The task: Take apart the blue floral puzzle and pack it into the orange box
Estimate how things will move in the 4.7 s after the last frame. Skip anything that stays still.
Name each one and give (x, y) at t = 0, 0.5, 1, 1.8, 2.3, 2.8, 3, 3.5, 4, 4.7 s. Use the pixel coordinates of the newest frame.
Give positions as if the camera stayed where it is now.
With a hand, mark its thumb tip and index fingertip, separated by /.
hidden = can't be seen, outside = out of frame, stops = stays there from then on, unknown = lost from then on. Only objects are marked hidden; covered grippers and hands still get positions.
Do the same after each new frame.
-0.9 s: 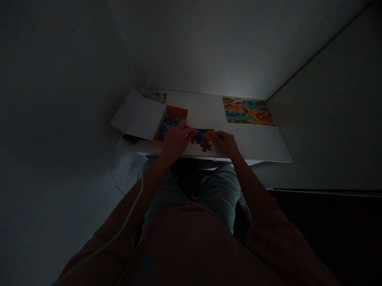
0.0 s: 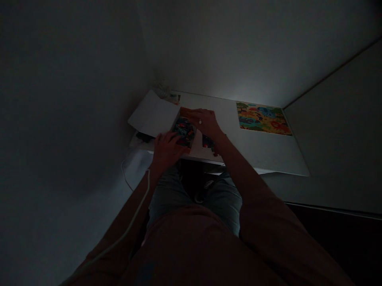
blue floral puzzle: (207, 142) (207, 142) (207, 142) (213, 140) (217, 146) (220, 144) (220, 141) (219, 142) (218, 143) (216, 147)
left hand: (185, 147)/(184, 138) (186, 152)/(187, 145) (190, 155)/(191, 149) (181, 157)/(176, 139) (186, 165)/(176, 150) (183, 180)/(184, 172) (182, 180)/(182, 174) (179, 177)/(179, 171) (178, 178)/(179, 173) (178, 178)/(179, 174)
right hand: (191, 119)/(188, 115) (216, 156)/(214, 146) (222, 151)/(218, 149) (208, 153)/(206, 142) (210, 160)/(208, 151) (221, 153)/(215, 150) (222, 149)/(217, 146) (199, 123)/(197, 115) (215, 160)/(212, 150) (223, 161)/(215, 158)

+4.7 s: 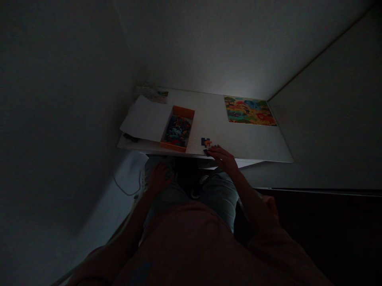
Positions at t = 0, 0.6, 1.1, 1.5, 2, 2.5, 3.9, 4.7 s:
orange puzzle box: (178, 129) (178, 129) (178, 129) (178, 129) (178, 129) (178, 129) (198, 136) (198, 137)
blue floral puzzle: (207, 142) (203, 141) (203, 147) (214, 144) (211, 150) (193, 127) hidden hidden
left hand: (171, 176)/(173, 172) (171, 176)/(173, 172) (171, 175)/(172, 172) (171, 175)/(172, 172) (171, 174)/(173, 171) (170, 176)/(172, 173) (189, 153)/(184, 141) (183, 154)/(184, 146)
right hand: (214, 155)/(205, 153) (202, 153)/(199, 142) (203, 155)/(198, 148) (216, 144)/(209, 140) (215, 156)/(210, 151) (196, 132)/(191, 126) (208, 149)/(203, 140) (208, 149)/(207, 135)

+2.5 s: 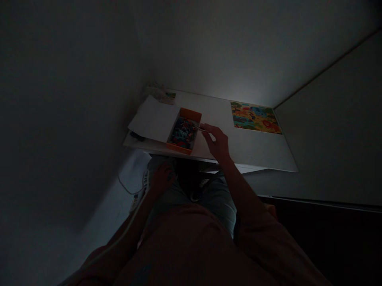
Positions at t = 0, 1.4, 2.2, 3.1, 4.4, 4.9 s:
orange puzzle box: (185, 131) (205, 139) (205, 140) (205, 141) (189, 122) (194, 122)
left hand: (173, 176)/(175, 174) (194, 155)/(190, 143) (188, 156)/(190, 148) (186, 155)/(190, 146) (159, 124)/(155, 114) (157, 100)/(160, 102)
right hand: (204, 135)/(199, 129) (214, 153)/(209, 143) (214, 152)/(213, 138) (229, 148)/(214, 141) (196, 127)/(197, 125) (204, 127)/(204, 125)

